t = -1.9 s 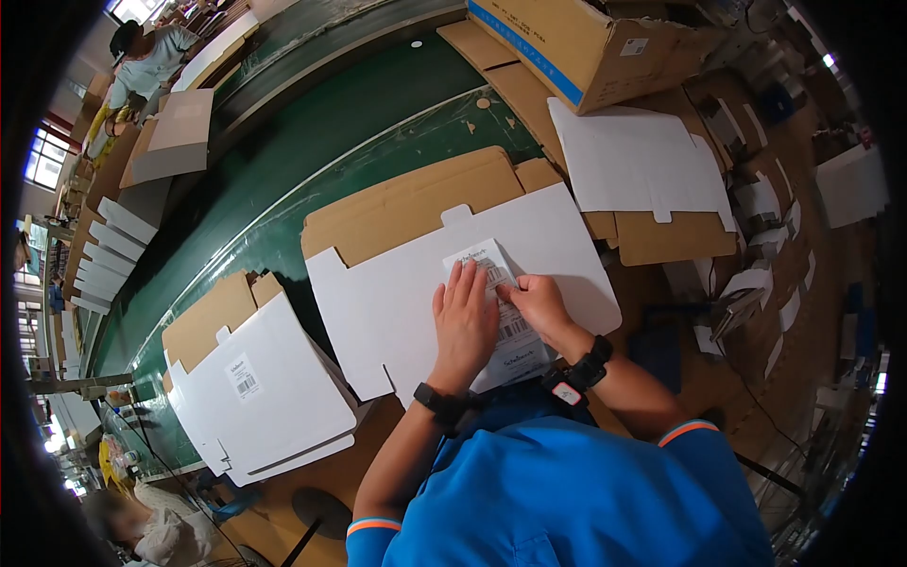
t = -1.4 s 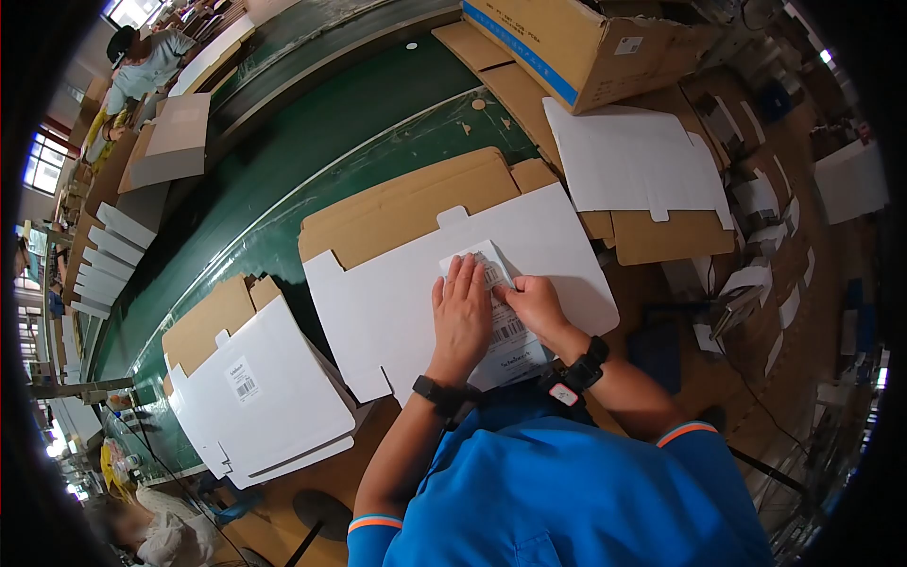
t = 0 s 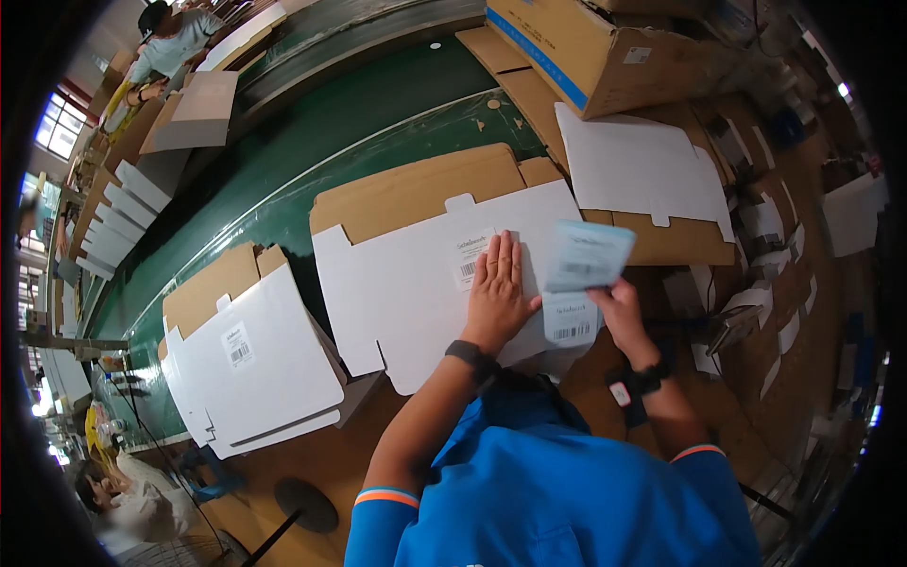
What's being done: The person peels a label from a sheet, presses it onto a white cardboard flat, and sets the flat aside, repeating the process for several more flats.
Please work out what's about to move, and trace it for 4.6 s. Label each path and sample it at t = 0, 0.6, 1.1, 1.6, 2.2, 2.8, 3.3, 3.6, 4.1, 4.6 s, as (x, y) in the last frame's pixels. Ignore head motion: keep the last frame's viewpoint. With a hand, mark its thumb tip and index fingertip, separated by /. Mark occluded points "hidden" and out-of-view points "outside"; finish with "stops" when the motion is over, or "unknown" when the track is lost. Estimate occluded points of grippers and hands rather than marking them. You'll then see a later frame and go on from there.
blue-backed barcode label strip: (581, 281) (577, 261) (590, 255) (506, 267) (579, 300) (628, 299) (618, 265) (508, 303) (445, 337) (466, 325)
white cardboard box flat: (449, 265) (445, 272) (455, 269) (349, 266) (229, 358) stops
left hand: (542, 296)/(515, 245) (377, 366)/(342, 342) (352, 337)/(330, 330) (312, 410)/(316, 375) (211, 432)/(243, 440) unknown
right hand: (587, 289)/(583, 279) (598, 273)/(603, 262) (604, 262)/(603, 257) (507, 284)/(510, 264) (571, 330)/(574, 307) (637, 316)/(635, 299) (629, 288)/(622, 270) (542, 328)/(535, 303) (755, 336)/(763, 309) (821, 345)/(830, 322)

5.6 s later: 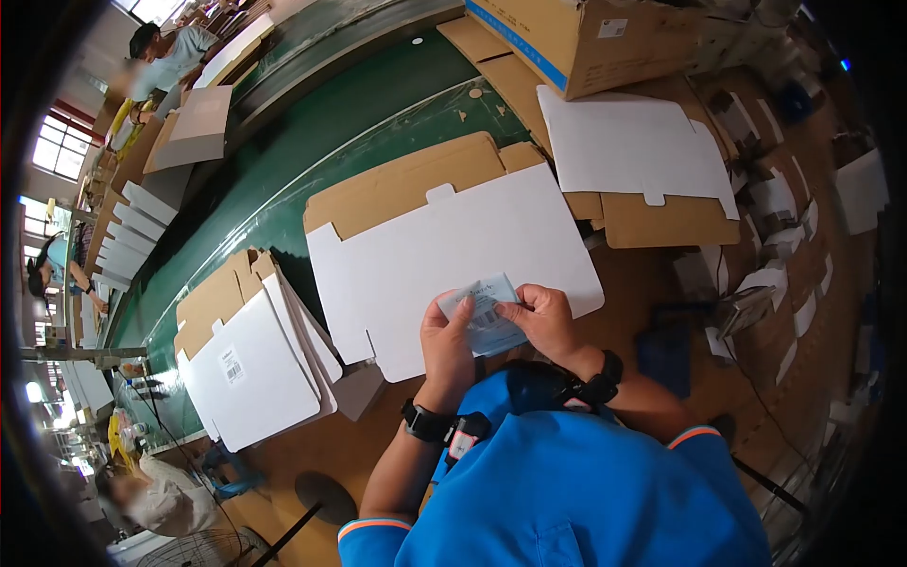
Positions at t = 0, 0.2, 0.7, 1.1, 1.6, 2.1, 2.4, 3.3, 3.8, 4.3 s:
blue-backed barcode label strip: (485, 313) (481, 317) (466, 312) (464, 304) (469, 289) (476, 282) (475, 282) (472, 282) (472, 283) (487, 302)
left hand: (466, 298)/(464, 293) (472, 299)/(470, 296) (460, 295)/(456, 289) (445, 283)/(448, 282) (435, 266)/(443, 264) (427, 293)/(429, 282) (434, 293)/(436, 280) (447, 275)/(445, 250) (450, 277)/(449, 249) (467, 258)/(457, 228)
right hand: (495, 305)/(506, 313) (489, 307)/(503, 314) (477, 315)/(482, 317) (477, 308)/(479, 309) (480, 287)/(482, 290) (477, 265)/(478, 270) stops

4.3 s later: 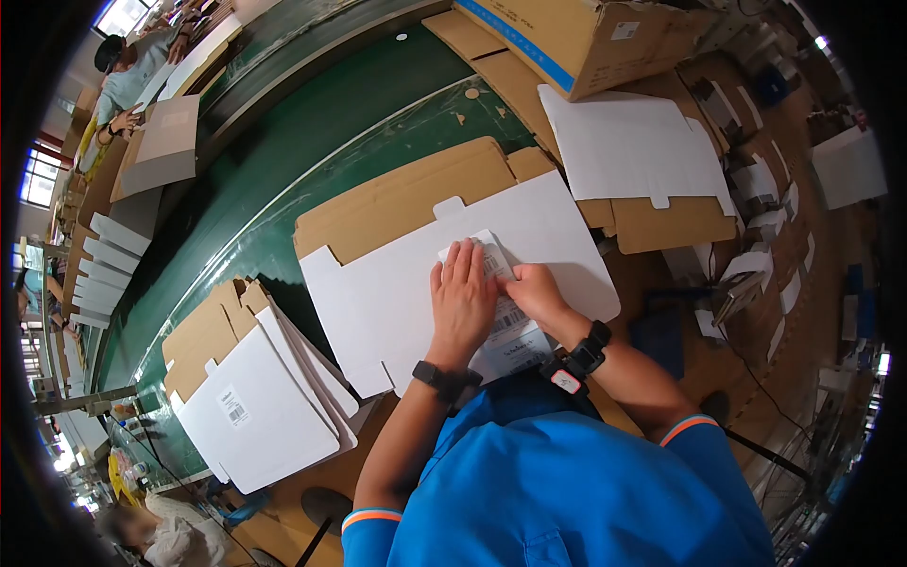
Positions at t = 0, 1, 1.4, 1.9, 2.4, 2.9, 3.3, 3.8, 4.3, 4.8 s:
blue-backed barcode label strip: (507, 320) (583, 267) (588, 264) (591, 259) (510, 320) (461, 360) (456, 370) (526, 352) (519, 348) (497, 336)
white cardboard box flat: (446, 268) (446, 268) (444, 273) (451, 276) (304, 343) (258, 384) (252, 395) stops
left hand: (488, 279)/(476, 248) (526, 302)/(500, 254) (380, 346)/(341, 337) (361, 369)/(337, 366) (231, 449)/(214, 439) (215, 464)/(199, 472) (408, 382)/(429, 364) (524, 345)/(517, 331) (507, 338)/(505, 333) (489, 330)/(487, 323)
right hand: (494, 278)/(497, 287) (601, 284)/(596, 278) (607, 276)/(608, 264) (611, 270)/(612, 258) (545, 354)/(534, 335) (494, 384)/(485, 367) (496, 400)/(489, 380) (540, 339)/(535, 333) (532, 339)/(532, 335) (514, 338)/(525, 341)

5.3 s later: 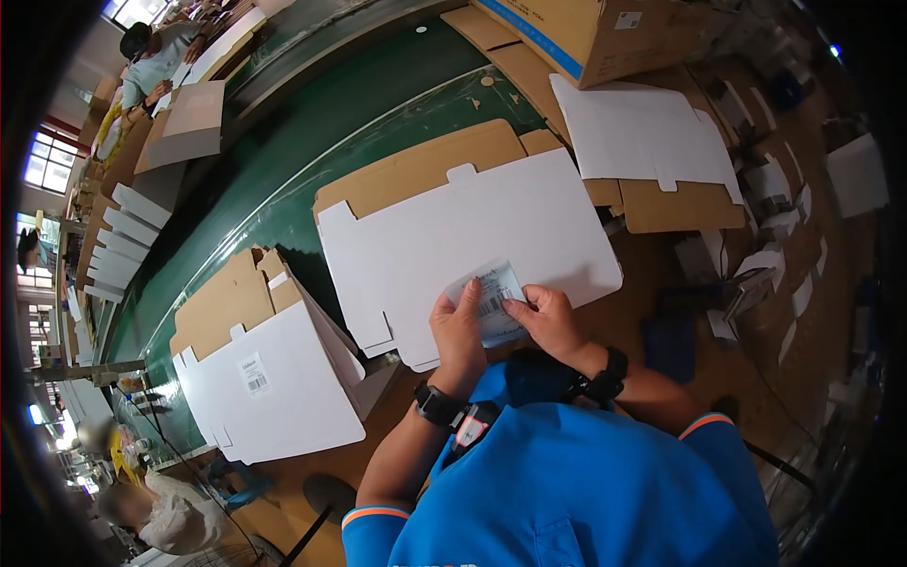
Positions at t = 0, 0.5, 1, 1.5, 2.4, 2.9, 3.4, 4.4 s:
blue-backed barcode label strip: (489, 302) (491, 299) (491, 281) (497, 267) (503, 273) (506, 274) (509, 284) (533, 331)
left hand: (473, 282)/(476, 279) (487, 279)/(484, 272) (464, 253)/(475, 257) (450, 275)/(448, 260) (493, 261)/(483, 227) (493, 256)/(481, 221) (500, 243)/(481, 210) (506, 252)/(486, 212)
right hand: (504, 305)/(511, 310) (510, 295)/(507, 299) (509, 276)/(508, 284) (502, 242)/(502, 250) (501, 238)/(502, 248) (501, 238)/(502, 248) (502, 238)/(504, 247) (570, 368)/(571, 365)

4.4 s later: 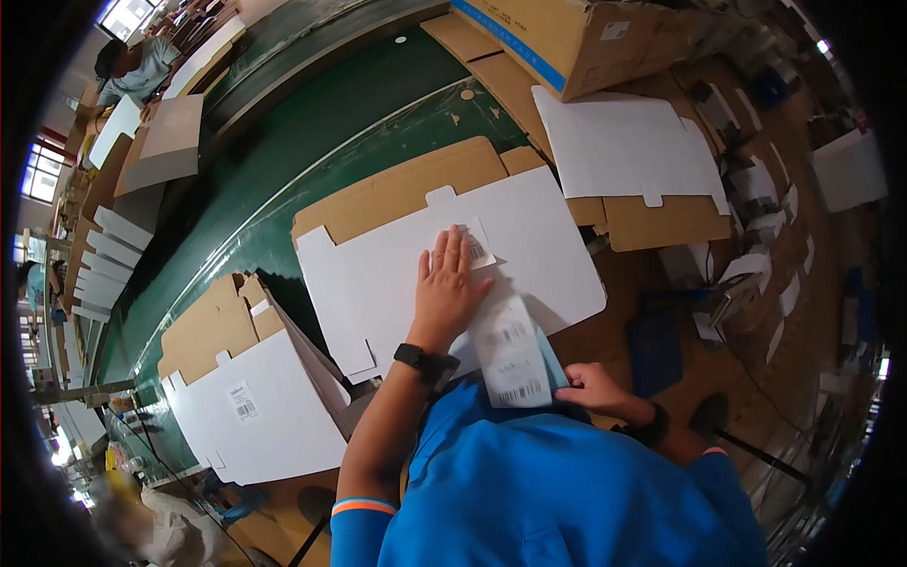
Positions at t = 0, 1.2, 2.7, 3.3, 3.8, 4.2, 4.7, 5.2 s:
blue-backed barcode label strip: (516, 354) (563, 306) (621, 292) (371, 421) (492, 370) (559, 347) (520, 361) (481, 352)
white cardboard box flat: (441, 259) (438, 267) (455, 271) (261, 383) (237, 388) stops
left hand: (487, 278)/(466, 238) (367, 325)/(331, 311) (328, 342)/(309, 330) (250, 463)/(257, 448) (368, 421)/(338, 377) (527, 379)/(539, 363) (509, 343)/(501, 338) (475, 348)/(459, 328)
right hand: (554, 390)/(555, 387) (585, 273)/(588, 262) (630, 252)/(622, 243) (373, 378)/(370, 377) (511, 333)/(510, 328) (632, 307)/(627, 271) (543, 363)/(522, 355) (492, 346)/(503, 346)

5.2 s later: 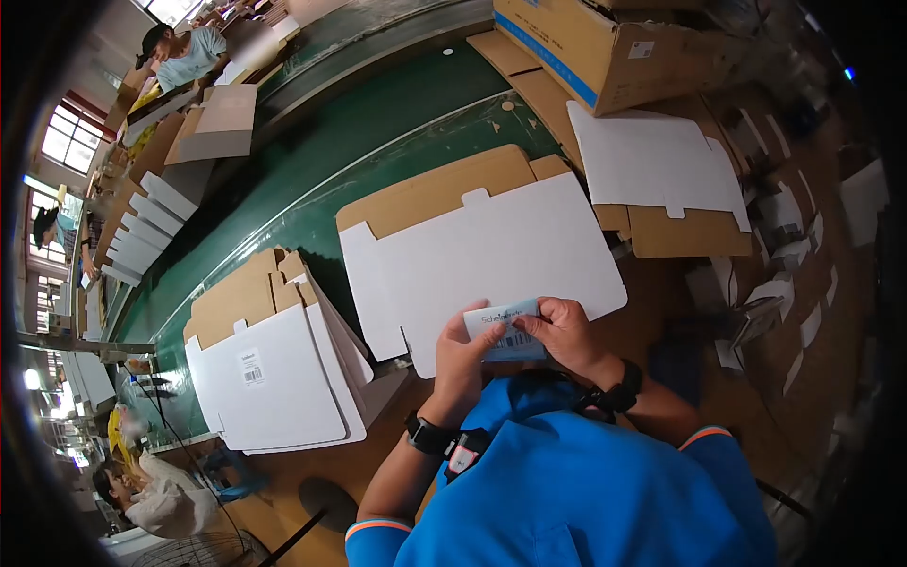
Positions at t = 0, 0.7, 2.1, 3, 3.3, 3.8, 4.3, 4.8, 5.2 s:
blue-backed barcode label strip: (505, 330) (486, 325) (508, 277) (508, 277) (514, 289) (522, 302) (528, 326) (579, 248) (575, 252)
left hand: (499, 325)/(486, 308) (476, 308)/(474, 308) (474, 263)/(473, 260) (494, 276)/(487, 247) (502, 263)/(490, 235) (511, 261)/(498, 230) (504, 260)/(496, 231) (550, 277)/(524, 232) (532, 268)/(508, 229)
right hand: (515, 324)/(525, 327) (493, 325)/(503, 329) (519, 272)/(517, 281) (513, 260)/(512, 270) (513, 260)/(512, 271) (514, 263)/(521, 277) (547, 352)/(550, 354) (595, 265)/(590, 259) (593, 260)/(592, 254)

